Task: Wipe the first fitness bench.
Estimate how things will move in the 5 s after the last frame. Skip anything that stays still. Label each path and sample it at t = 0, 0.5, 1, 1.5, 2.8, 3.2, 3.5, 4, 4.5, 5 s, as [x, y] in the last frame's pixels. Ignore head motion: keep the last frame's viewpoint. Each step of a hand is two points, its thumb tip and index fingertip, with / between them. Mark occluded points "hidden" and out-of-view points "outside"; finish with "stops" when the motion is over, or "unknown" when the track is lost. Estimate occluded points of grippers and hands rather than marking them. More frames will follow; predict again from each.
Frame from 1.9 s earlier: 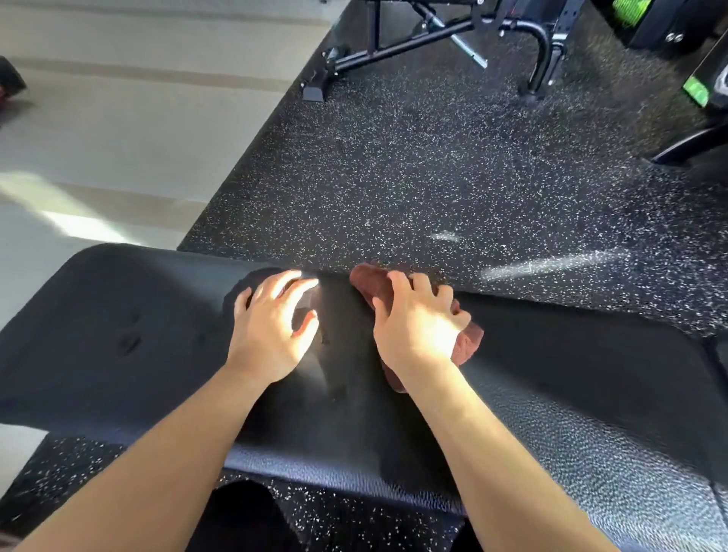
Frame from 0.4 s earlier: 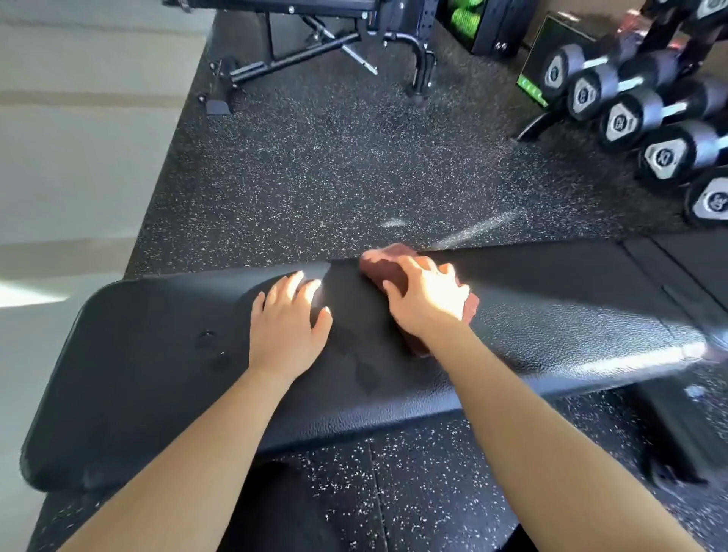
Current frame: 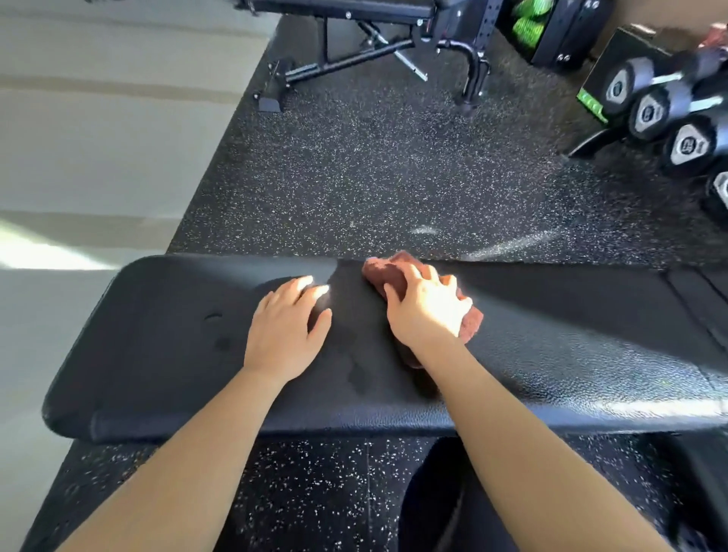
reddish-brown cleaning cloth: [419, 304] [401, 289] [419, 332] [476, 383] [385, 316] [382, 305] [373, 282] [366, 274] [358, 317] [332, 276]
left hand: [323, 310]/[322, 288] [319, 304]/[321, 286] [318, 308]/[319, 288] [353, 342]/[351, 321] [297, 294]/[289, 268] [297, 294]/[289, 266] [296, 295]/[290, 267] [297, 294]/[290, 266] [258, 307]/[257, 284] [259, 306]/[257, 283]
right hand: [390, 283]/[399, 266] [373, 271]/[381, 255] [388, 320]/[399, 294] [446, 378]/[460, 349] [354, 299]/[365, 280] [349, 287]/[358, 268] [342, 259]/[352, 247] [335, 252]/[346, 242] [320, 304]/[331, 285] [297, 258]/[309, 246]

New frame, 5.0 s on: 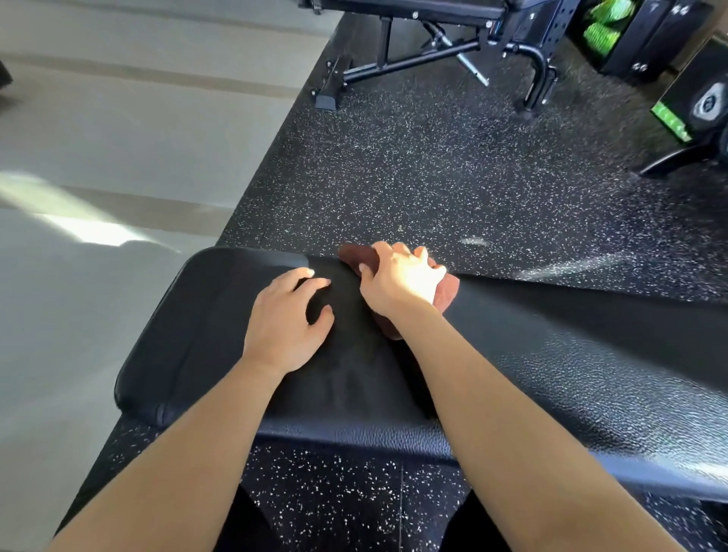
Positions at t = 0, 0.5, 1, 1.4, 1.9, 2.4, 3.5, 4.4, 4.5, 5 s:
reddish-brown cleaning cloth: [398, 285] [407, 373] [418, 401] [418, 397] [444, 384] [377, 392] [352, 324] [335, 324] [331, 319] [311, 307]
left hand: [325, 309]/[323, 285] [306, 346]/[309, 323] [306, 344]/[309, 322] [304, 344]/[309, 322] [305, 345]/[310, 323] [270, 336]/[277, 306] [269, 298]/[268, 270] [257, 301]/[259, 276] [241, 309]/[244, 281] [229, 312]/[234, 283]
right hand: [366, 263]/[376, 251] [365, 363]/[373, 336] [383, 401]/[390, 366] [377, 398]/[388, 365] [405, 376]/[413, 344] [339, 383]/[358, 355] [322, 305]/[338, 288] [297, 310]/[316, 290] [290, 300]/[313, 279] [272, 293]/[290, 276]

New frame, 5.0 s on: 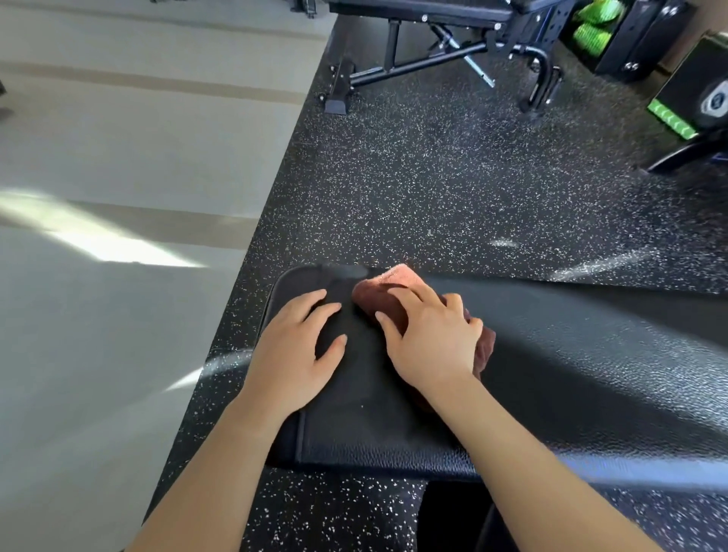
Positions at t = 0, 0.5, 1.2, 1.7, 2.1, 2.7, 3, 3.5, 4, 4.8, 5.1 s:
reddish-brown cleaning cloth: [423, 326] [407, 332] [356, 315] [327, 331] [392, 394] [293, 419] [296, 364] [436, 447] [457, 372] [452, 391] [581, 463]
left hand: [340, 336]/[335, 304] [316, 350]/[315, 314] [267, 343]/[270, 313] [236, 338]/[241, 314] [237, 339]/[243, 316] [194, 356]/[203, 336] [195, 353]/[202, 337] [305, 359]/[313, 338] [352, 383]/[354, 355] [352, 398]/[357, 365] [391, 353]/[395, 308]
right hand: [382, 312]/[393, 293] [366, 321]/[376, 299] [313, 304]/[323, 284] [280, 324]/[291, 301] [340, 389]/[354, 357] [240, 437]/[254, 401] [243, 358]/[258, 335] [400, 458]/[408, 413] [416, 354]/[426, 328] [411, 378]/[418, 353] [519, 376]/[510, 352]

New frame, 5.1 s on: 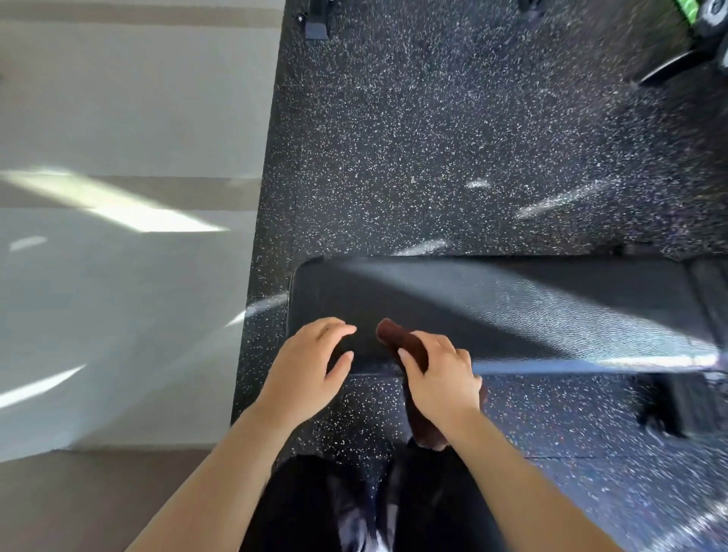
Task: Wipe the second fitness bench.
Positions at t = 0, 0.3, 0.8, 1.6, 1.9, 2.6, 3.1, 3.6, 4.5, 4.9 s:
reddish-brown cleaning cloth: [423, 378] [482, 395] [548, 335] [313, 1] outside outside outside outside outside outside
left hand: [349, 351]/[353, 327] [348, 335]/[360, 295] [390, 258]/[410, 212] outside outside outside outside outside outside outside
right hand: [404, 348]/[408, 334] [452, 333]/[455, 307] [505, 244]/[503, 216] outside outside outside outside outside outside outside

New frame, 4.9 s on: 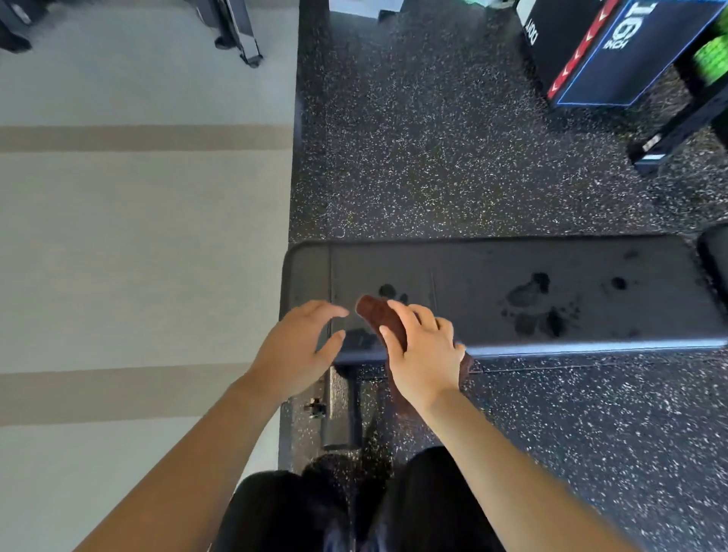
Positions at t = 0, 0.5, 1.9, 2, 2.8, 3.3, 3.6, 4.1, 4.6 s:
reddish-brown cleaning cloth: [407, 351] [388, 295] [350, 321] [351, 319] [320, 268] [314, 323] [312, 281] [371, 288] [361, 255]
left hand: [342, 331]/[348, 312] [339, 301]/[341, 287] [300, 316]/[297, 294] [298, 318]/[295, 296] [275, 314]/[272, 294] [246, 317]/[241, 299] [269, 312]/[265, 295] [325, 282]/[324, 267] [320, 281]/[322, 273]
right hand: [387, 325]/[391, 302] [366, 281]/[370, 265] [325, 317]/[328, 299] [324, 309]/[329, 293] [290, 258]/[295, 245] [284, 317]/[288, 301] [286, 275]/[289, 261] [347, 270]/[354, 257] [337, 240]/[344, 231]

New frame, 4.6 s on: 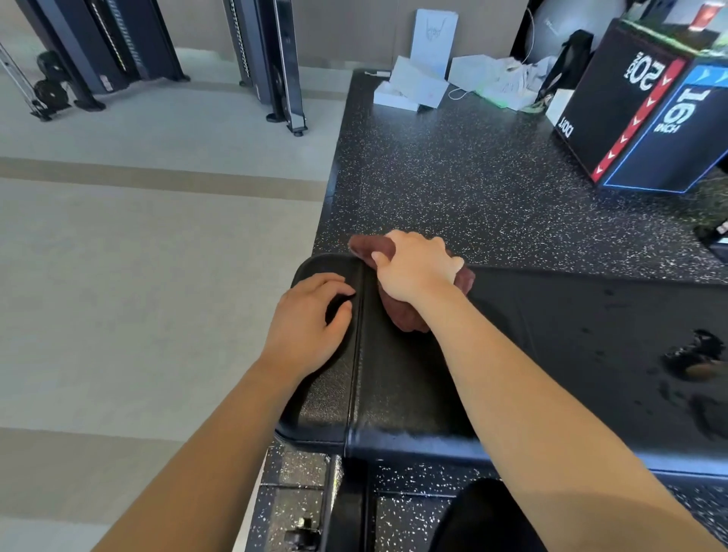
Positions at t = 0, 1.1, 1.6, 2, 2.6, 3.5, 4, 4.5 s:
reddish-brown cleaning cloth: [409, 278] [332, 415] [327, 420] [529, 397] [509, 351] [510, 288] [575, 314] [620, 404]
left hand: [346, 301]/[352, 293] [213, 346]/[222, 330] [229, 326]/[239, 309] [403, 347]/[412, 331] [434, 309]/[429, 277] [435, 295]/[434, 274] [508, 311]/[503, 283] [519, 336]/[520, 311]
right hand: [378, 250]/[387, 242] [284, 436]/[291, 394] [290, 443]/[290, 396] [493, 362]/[507, 340] [475, 312]/[485, 295] [484, 255]/[493, 252] [545, 276]/[553, 268] [577, 367]/[584, 351]

